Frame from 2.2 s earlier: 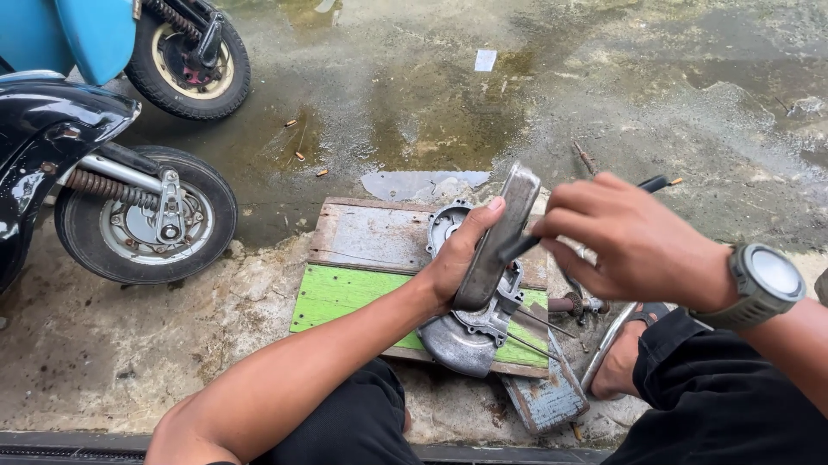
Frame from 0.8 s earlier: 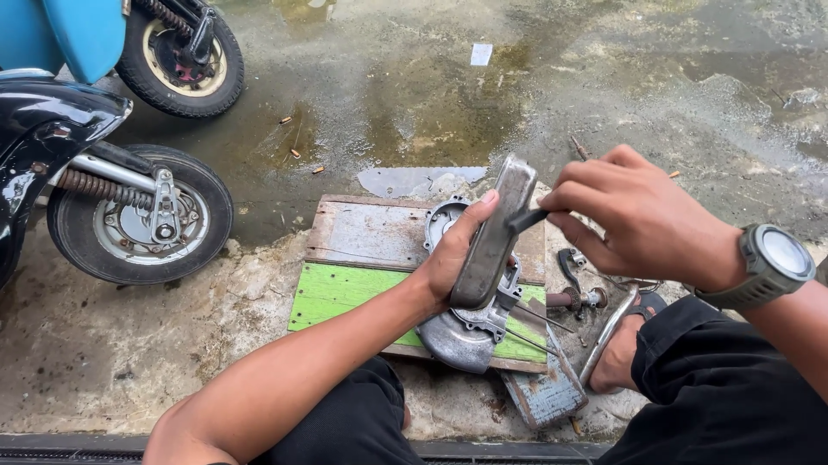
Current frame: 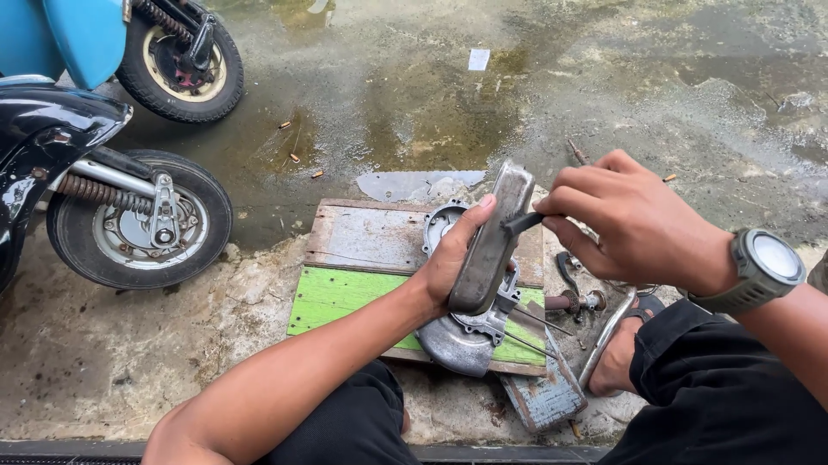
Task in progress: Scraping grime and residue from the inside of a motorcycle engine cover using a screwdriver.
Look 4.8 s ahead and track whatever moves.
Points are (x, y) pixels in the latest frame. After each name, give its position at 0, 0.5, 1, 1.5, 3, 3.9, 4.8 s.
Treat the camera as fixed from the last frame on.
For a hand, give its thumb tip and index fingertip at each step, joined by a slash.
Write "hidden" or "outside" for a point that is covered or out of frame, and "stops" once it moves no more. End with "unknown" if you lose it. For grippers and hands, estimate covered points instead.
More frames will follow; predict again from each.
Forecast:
small black wire brush: (530, 220) (526, 235) (521, 247) (531, 220) (527, 228) (520, 241) (529, 227)
left hand: (488, 196)/(517, 233) (487, 197)/(518, 235) (485, 194)/(518, 235) (482, 193)/(527, 217) (469, 187)/(529, 213) (472, 189)/(527, 206) (463, 183)/(527, 207)
right hand: (546, 226)/(538, 213) (542, 241)/(530, 230) (541, 250)/(526, 242) (545, 223)/(542, 215) (546, 229)/(536, 224) (537, 244)/(528, 238) (548, 232)/(533, 220)

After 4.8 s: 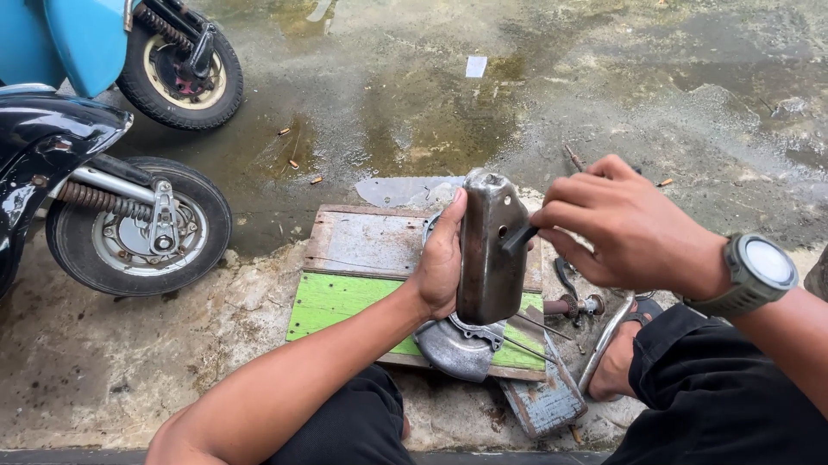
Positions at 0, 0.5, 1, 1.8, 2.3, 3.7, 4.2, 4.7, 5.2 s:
small black wire brush: (527, 234) (526, 235) (518, 247) (514, 248) (520, 236) (524, 246) (525, 246) (511, 264) (505, 280)
left hand: (461, 190)/(525, 214) (461, 192)/(521, 211) (463, 191)/(524, 197) (466, 193)/(527, 207) (467, 192)/(528, 217) (456, 186)/(512, 183) stops
right hand: (545, 238)/(531, 227) (544, 238)/(530, 226) (534, 246)/(522, 239) (532, 254)/(521, 241) (536, 243)/(523, 229) (540, 246)/(539, 240) (544, 247)/(539, 239) (530, 268)/(529, 259) (523, 281)/(531, 280)

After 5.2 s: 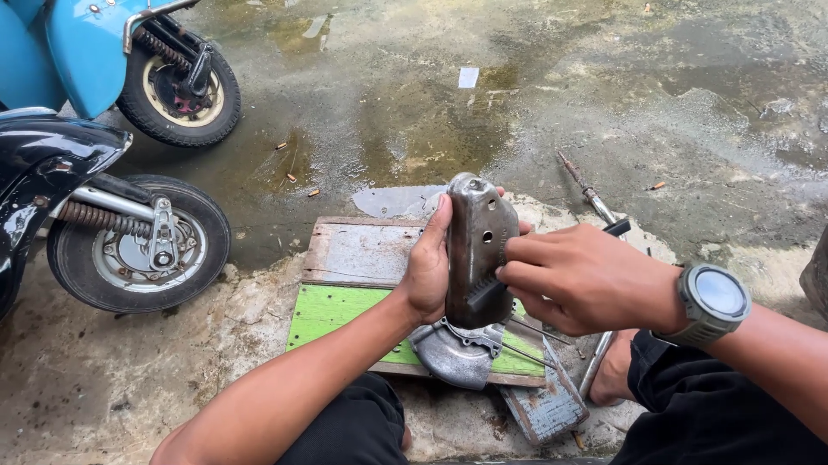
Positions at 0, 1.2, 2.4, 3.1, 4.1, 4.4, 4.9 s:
small black wire brush: (495, 287) (493, 278) (490, 276) (491, 279) (491, 287) (503, 249) (498, 255)
right hand: (514, 287)/(522, 286) (508, 284)/(505, 274) (508, 280)/(512, 280) (505, 282)/(515, 282) (505, 294)/(511, 289) (518, 261)/(520, 250) (512, 263)/(514, 258)

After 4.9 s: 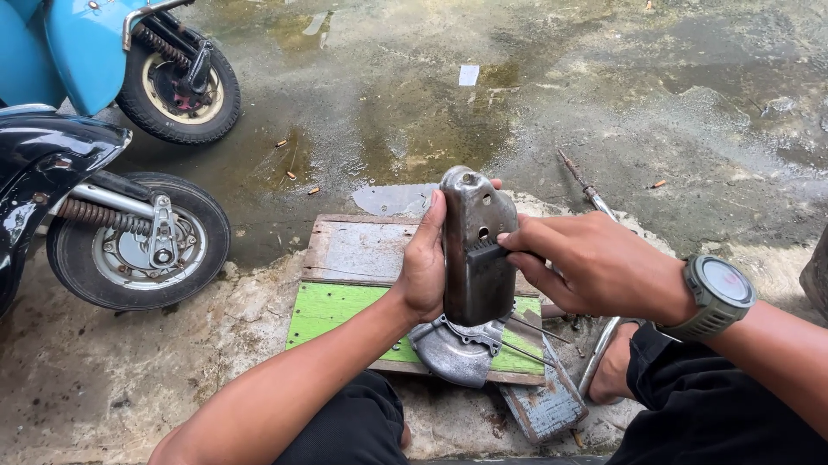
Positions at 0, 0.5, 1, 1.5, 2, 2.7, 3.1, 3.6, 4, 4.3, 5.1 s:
small black wire brush: (498, 252) (498, 252) (498, 255) (495, 254) (500, 269) (499, 297) (499, 292) (499, 286) (507, 250) (501, 267) (506, 288)
right hand: (512, 260)/(514, 255) (513, 256)/(518, 255) (515, 262)/(517, 259) (513, 263)/(512, 258) (518, 277)/(518, 267) (514, 301)/(519, 295) (515, 296)/(522, 293) (514, 292)/(517, 286) (518, 265)/(519, 255) (515, 277)/(516, 270) (522, 296)/(522, 289)

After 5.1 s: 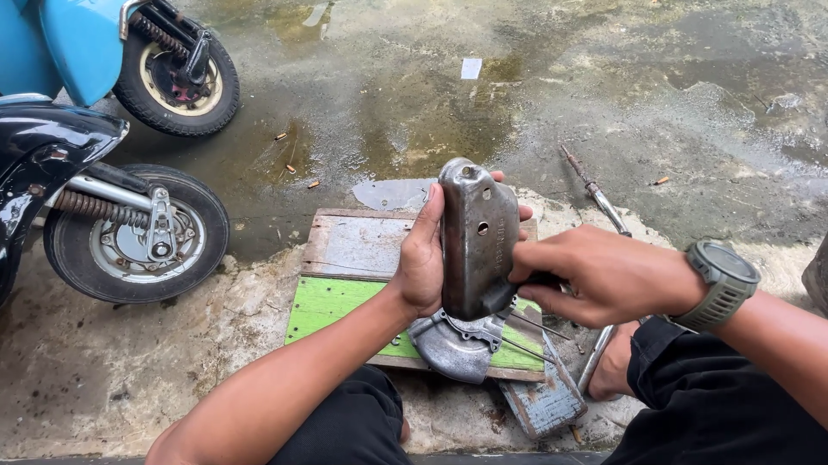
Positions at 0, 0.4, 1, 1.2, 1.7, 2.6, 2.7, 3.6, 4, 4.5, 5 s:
small black wire brush: (510, 288) (511, 270) (511, 285) (512, 266) (513, 269) (512, 275) (517, 249) (514, 269) (514, 277) (515, 269) (516, 268)
right hand: (526, 296)/(526, 289) (525, 279)/(529, 272) (523, 292)/(528, 286) (526, 273)/(521, 268) (528, 276)/(522, 269) (528, 279)/(532, 275) (532, 258)/(529, 258) (527, 278)/(527, 272) (529, 285)/(527, 277) (529, 277)/(529, 267) (530, 275)/(530, 266)

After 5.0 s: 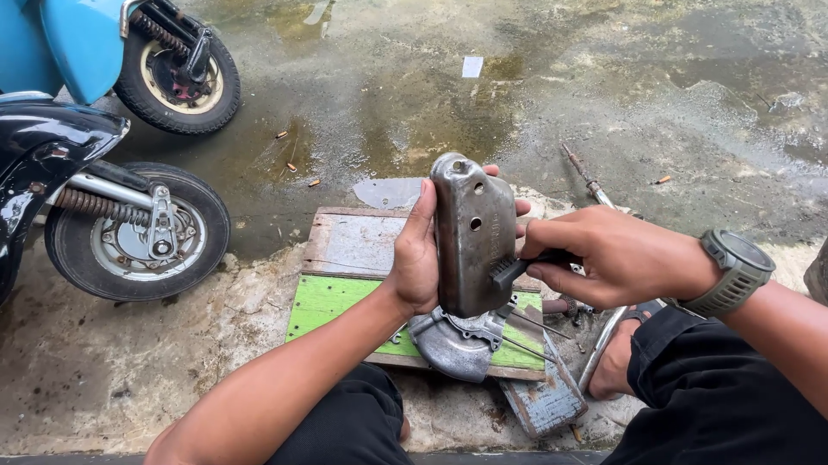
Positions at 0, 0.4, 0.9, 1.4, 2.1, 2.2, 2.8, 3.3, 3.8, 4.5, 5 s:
dark metal engine cover: (474, 236) (478, 240) (475, 239) (476, 239) (485, 247) (484, 247) (481, 246) (480, 251) (483, 258) stops
small black wire brush: (517, 267) (520, 248) (514, 264) (515, 264) (530, 228) (528, 228) (523, 253) (522, 256) (524, 259) (530, 229) (527, 238)
left hand: (428, 182)/(496, 173) (436, 184)/(504, 176) (433, 184)/(499, 175) (435, 184)/(501, 175) (445, 190)/(517, 185) (445, 188)/(515, 184) (445, 187)/(512, 187) (451, 192)/(514, 191) (456, 196)/(519, 205) (462, 202)/(529, 212) (459, 197)/(521, 207)
right hand: (531, 275)/(531, 266) (532, 258)/(528, 253) (527, 274)/(525, 267) (527, 272)/(531, 263) (540, 237)/(540, 230) (540, 240)/(537, 234) (538, 259)/(540, 254) (536, 261)/(539, 255) (538, 265)/(542, 258) (540, 238)/(543, 233) (540, 247)/(541, 243)

